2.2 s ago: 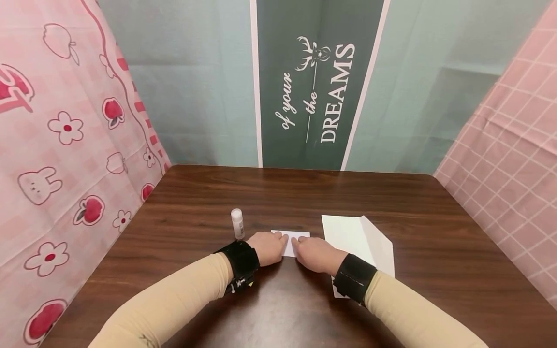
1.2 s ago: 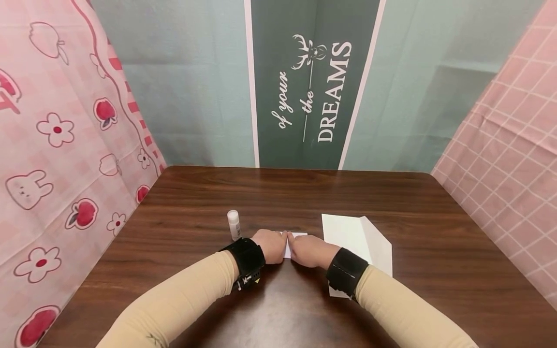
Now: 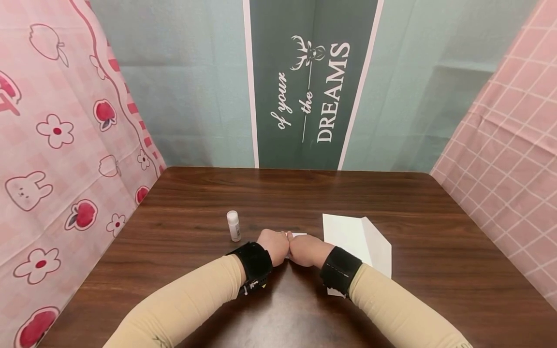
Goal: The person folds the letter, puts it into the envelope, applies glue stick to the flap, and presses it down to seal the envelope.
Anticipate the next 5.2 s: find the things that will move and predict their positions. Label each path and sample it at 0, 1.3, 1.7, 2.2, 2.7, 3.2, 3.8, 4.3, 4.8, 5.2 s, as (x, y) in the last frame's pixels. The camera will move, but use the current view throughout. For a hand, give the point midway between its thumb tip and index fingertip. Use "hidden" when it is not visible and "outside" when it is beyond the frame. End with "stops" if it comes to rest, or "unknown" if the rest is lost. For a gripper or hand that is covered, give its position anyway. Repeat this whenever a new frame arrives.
left hand: (290, 247) (287, 249) (284, 255) (282, 254) (281, 255) (281, 253) (275, 248) (286, 242) (279, 243) (275, 249)

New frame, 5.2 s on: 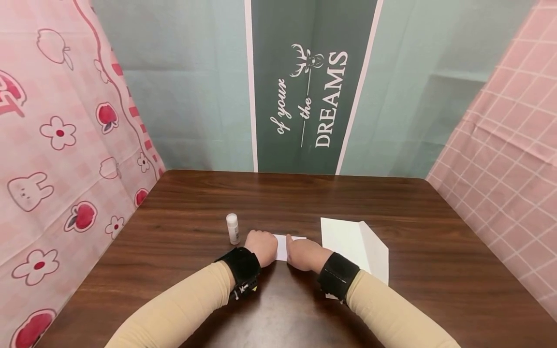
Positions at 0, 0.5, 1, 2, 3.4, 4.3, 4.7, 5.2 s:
right hand: (294, 249) (294, 249) (297, 251) (297, 258) (298, 261) (299, 260) (299, 257) (300, 256)

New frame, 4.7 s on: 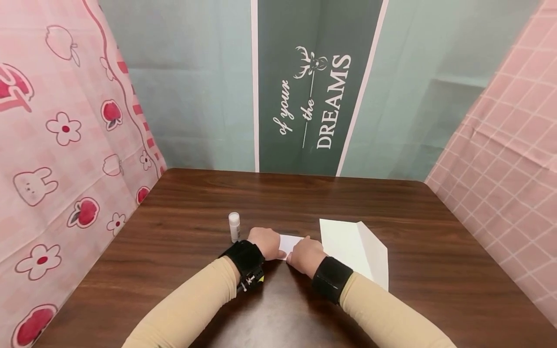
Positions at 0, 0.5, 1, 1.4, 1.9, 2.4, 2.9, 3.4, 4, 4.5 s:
right hand: (301, 256) (301, 255) (312, 258) (325, 245) (349, 243) (370, 244) (381, 242) (382, 246) (383, 245) (378, 252)

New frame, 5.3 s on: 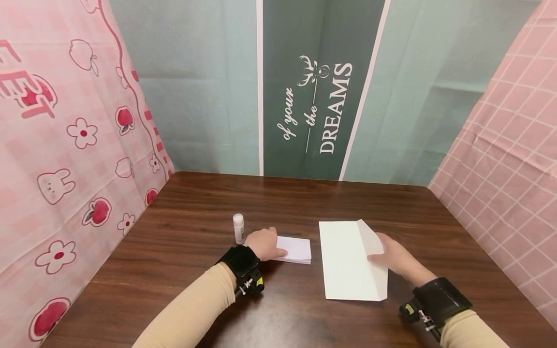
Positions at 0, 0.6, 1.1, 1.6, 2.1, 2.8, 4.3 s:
folded white letter: (292, 249) (291, 250) (290, 250) (288, 249) (280, 249) hidden hidden
white envelope: (352, 259) (347, 253) (338, 251) (329, 251) (318, 252) (304, 252) (287, 256)
left hand: (284, 249) (283, 244) (280, 238) (279, 234) (278, 236) (293, 248) (295, 283)
right hand: (379, 249) (374, 245) (364, 242) (353, 240) (341, 239) (328, 239) (311, 245)

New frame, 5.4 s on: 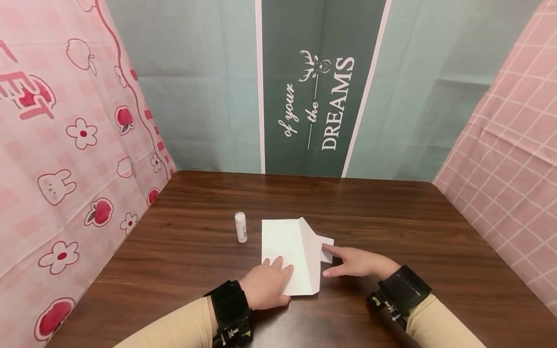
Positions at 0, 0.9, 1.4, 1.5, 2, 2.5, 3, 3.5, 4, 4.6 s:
folded white letter: (324, 248) (339, 244) (343, 241) (345, 241) (347, 240) (348, 239) (345, 238) (352, 241) stops
left hand: (295, 288) (295, 294) (301, 289) (302, 289) (308, 288) (309, 288) (310, 288) (312, 286) (311, 288) (308, 291)
right hand: (330, 261) (354, 260) (357, 255) (358, 254) (361, 253) (362, 250) (345, 248) (320, 280) stops

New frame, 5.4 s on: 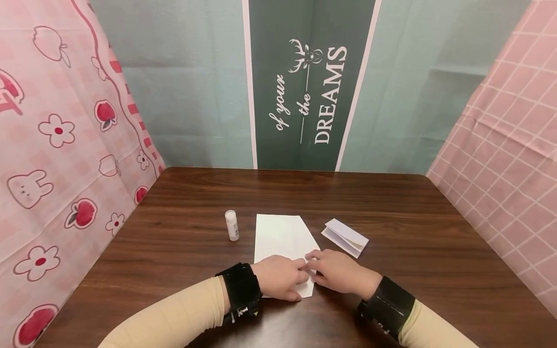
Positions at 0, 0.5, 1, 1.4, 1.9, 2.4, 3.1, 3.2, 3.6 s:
right hand: (316, 277) (316, 276) (316, 278) (316, 276) (317, 275) (327, 252) (360, 241) (361, 244) (355, 237)

